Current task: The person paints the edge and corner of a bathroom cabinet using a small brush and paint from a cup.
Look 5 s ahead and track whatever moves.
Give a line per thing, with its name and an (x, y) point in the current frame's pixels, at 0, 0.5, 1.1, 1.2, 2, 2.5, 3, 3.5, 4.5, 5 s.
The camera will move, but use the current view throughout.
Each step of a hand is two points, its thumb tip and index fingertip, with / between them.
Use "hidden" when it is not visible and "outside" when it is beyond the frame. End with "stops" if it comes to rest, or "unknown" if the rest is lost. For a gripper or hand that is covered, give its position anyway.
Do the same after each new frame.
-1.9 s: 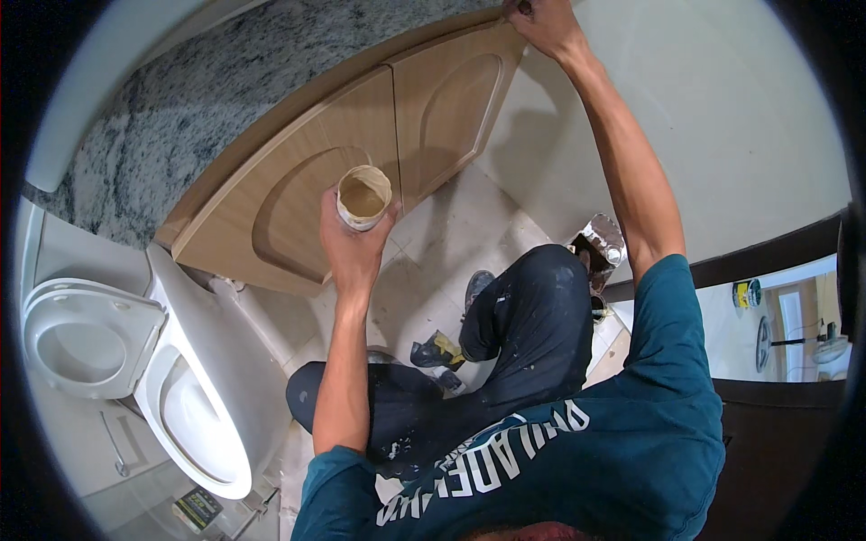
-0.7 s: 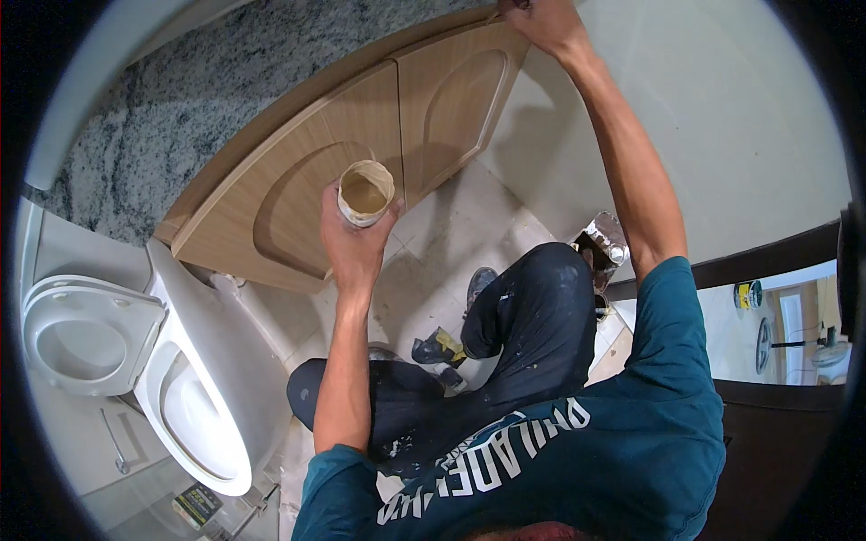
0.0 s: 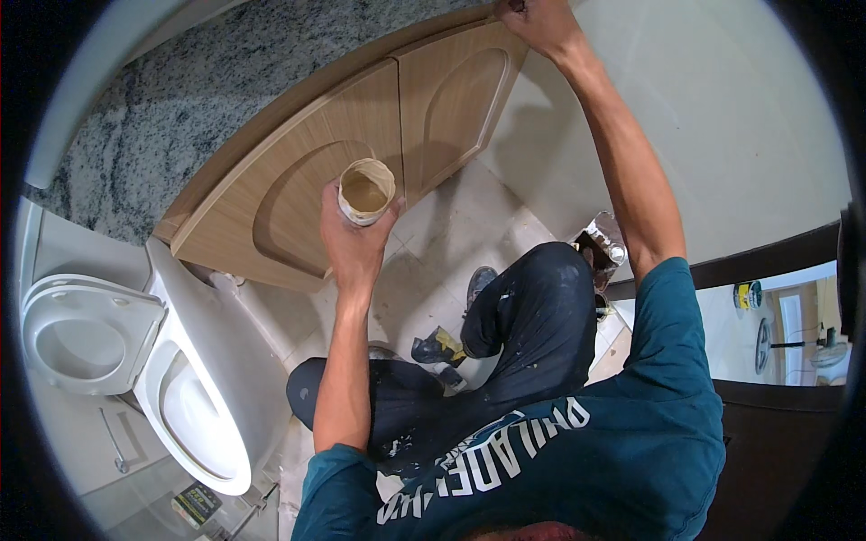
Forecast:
small cup of beige paint: (365, 191) (366, 190) (367, 190) (367, 190) (367, 190) (372, 190) (364, 194) (360, 190) (404, 168) (370, 173)
thin paintbrush: hidden hidden hidden hidden hidden (508, 49) (496, 63) (439, 217) (564, 91) (484, 57)
right hand: (509, 11)/(517, 6) (506, 10)/(523, 10) (512, 11)/(531, 14) (509, 9)/(528, 12) (502, 7)/(515, 11) (491, 47)/(489, 37) (486, 61)/(486, 44) (415, 219)/(406, 201) (540, 85)/(522, 80) (474, 50)/(469, 66)

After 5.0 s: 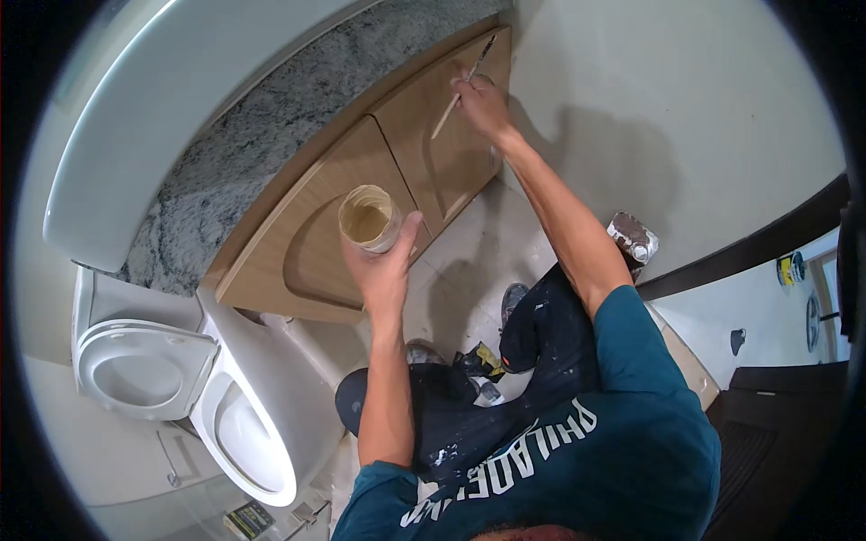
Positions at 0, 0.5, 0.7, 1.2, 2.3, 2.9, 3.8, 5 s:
thin paintbrush: (464, 85) (474, 98) (526, 44) (498, 11) (470, 25) (462, 29) (456, 33) (450, 40)
right hand: (452, 81)/(453, 97) (463, 80)/(457, 87) (499, 46)/(497, 56) (494, 18)/(500, 15) (478, 27)/(478, 21) (469, 28)/(470, 25) (469, 32)/(481, 28) (458, 35)/(469, 30)

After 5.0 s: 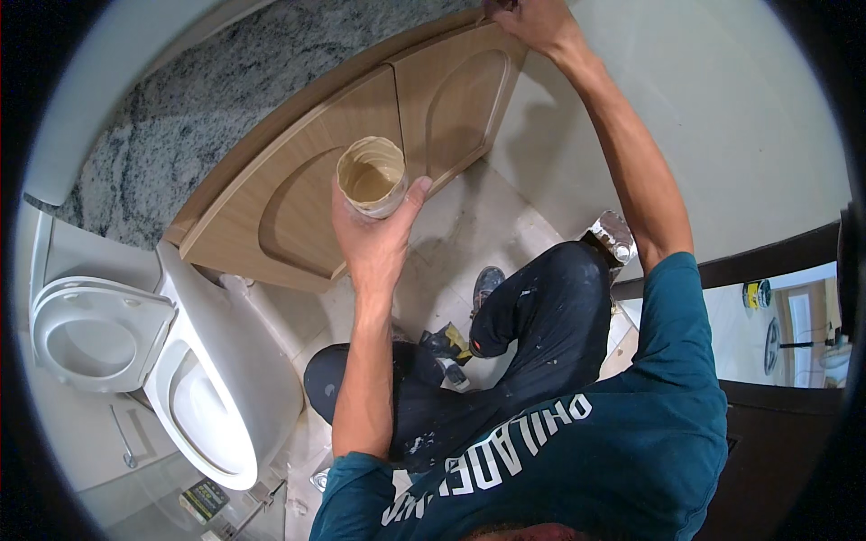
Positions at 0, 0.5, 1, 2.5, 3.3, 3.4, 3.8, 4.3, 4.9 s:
thin paintbrush: (487, 9) (492, 9) (491, 10) (481, 10) (511, 132) (531, 92) (499, 1) (463, 15) (455, 18)
right hand: (498, 7)/(508, 5) (504, 11)/(517, 10) (500, 8)/(514, 6) (493, 11)/(512, 11) (489, 136)/(486, 135) (506, 98)/(502, 97) (492, 9)/(503, 8) (476, 13)/(487, 12) (468, 13)/(481, 14)

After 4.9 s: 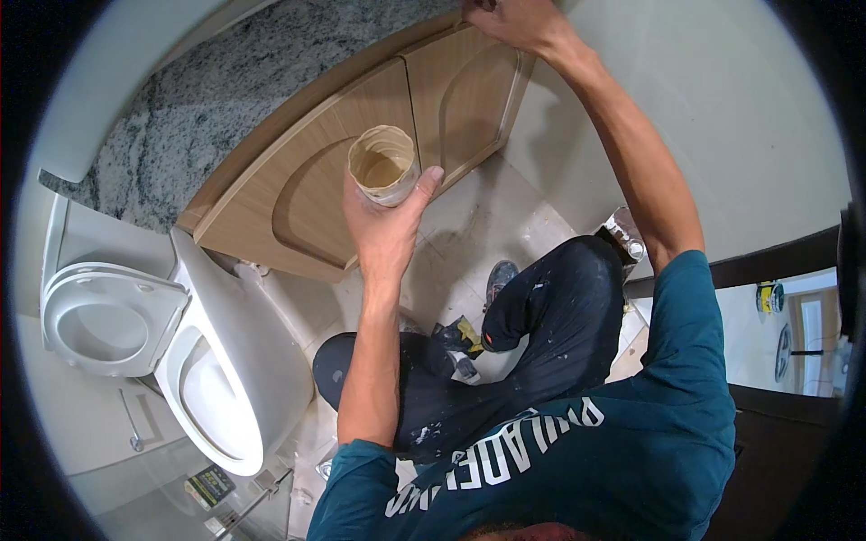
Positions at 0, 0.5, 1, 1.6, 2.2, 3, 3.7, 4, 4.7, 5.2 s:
small cup of beige paint: (383, 165) (392, 171) (425, 180) (462, 180) (460, 180) (458, 177) (445, 174) (405, 167) (384, 166) (387, 164)
thin paintbrush: (465, 12) (540, 98) (562, 100) (554, 145) (536, 151) (524, 142) (599, 100) (627, 41) (591, 48) (587, 44)
left hand: (440, 172)/(390, 149) (443, 181)/(400, 159) (472, 199)/(434, 171) (477, 193)/(449, 155) (466, 196)/(445, 154) (457, 198)/(439, 154) (452, 196)/(425, 158) (435, 180)/(399, 152) (426, 173)/(386, 156) (429, 171)/(391, 158)
right hand: (478, 7)/(491, 8) (522, 92)/(516, 93) (551, 96)/(544, 96) (529, 158)/(528, 154) (514, 166)/(517, 161) (501, 156)/(510, 152) (577, 94)/(572, 95) (622, 30)/(613, 32) (583, 36)/(577, 36) (581, 33)/(570, 30)

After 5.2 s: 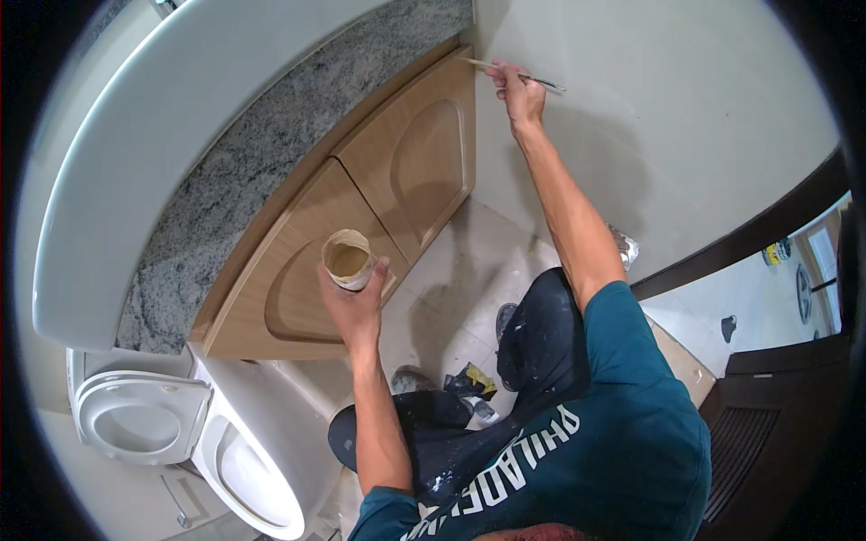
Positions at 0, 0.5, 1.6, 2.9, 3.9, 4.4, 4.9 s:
thin paintbrush: (513, 73) (512, 77) (507, 84) (506, 85) stops
right hand: (503, 65)/(493, 64) (499, 68)/(490, 65) (494, 73)/(486, 71) (492, 75)/(485, 70) (486, 78)/(479, 75) stops

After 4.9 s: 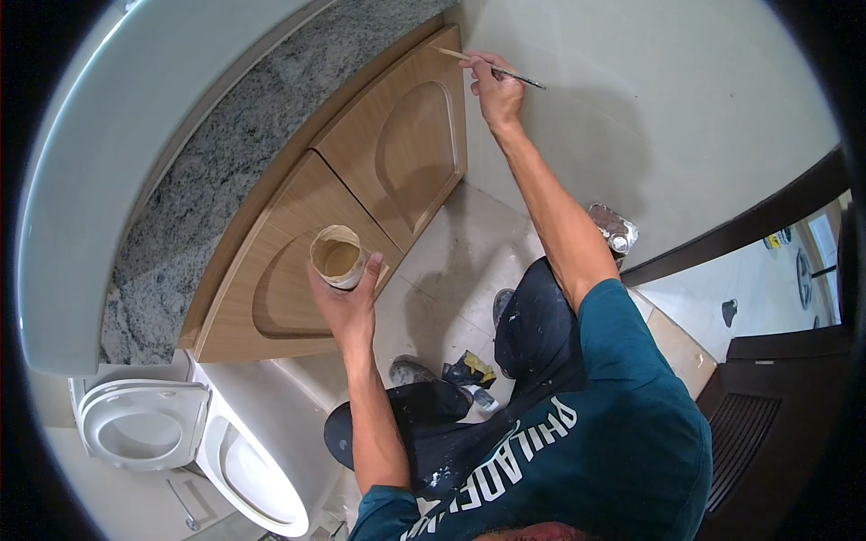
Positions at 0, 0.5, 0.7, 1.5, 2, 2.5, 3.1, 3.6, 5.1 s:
small cup of beige paint: (338, 257) (339, 257) (340, 255) (337, 257) (340, 256) (338, 257) (336, 255) (337, 255) (383, 271)
thin paintbrush: (490, 66) (491, 65) (495, 67) (490, 69) (492, 69) (526, 21) (522, 32) (525, 36) (416, 253)
left hand: (379, 254)/(334, 239) (376, 254)/(332, 241) (377, 253)/(335, 241) (375, 253)/(333, 240) (377, 254)/(335, 240) (380, 253)/(335, 238) (375, 249)/(337, 243) (378, 253)/(332, 237) (430, 284)/(392, 237)
right hand: (474, 59)/(465, 54) (473, 59)/(464, 55) (473, 58)/(467, 53) (471, 60)/(463, 54) (471, 61)/(462, 55) (510, 17)/(505, 21) (506, 22)/(501, 28) (511, 25)/(503, 32) (430, 262)/(412, 253)

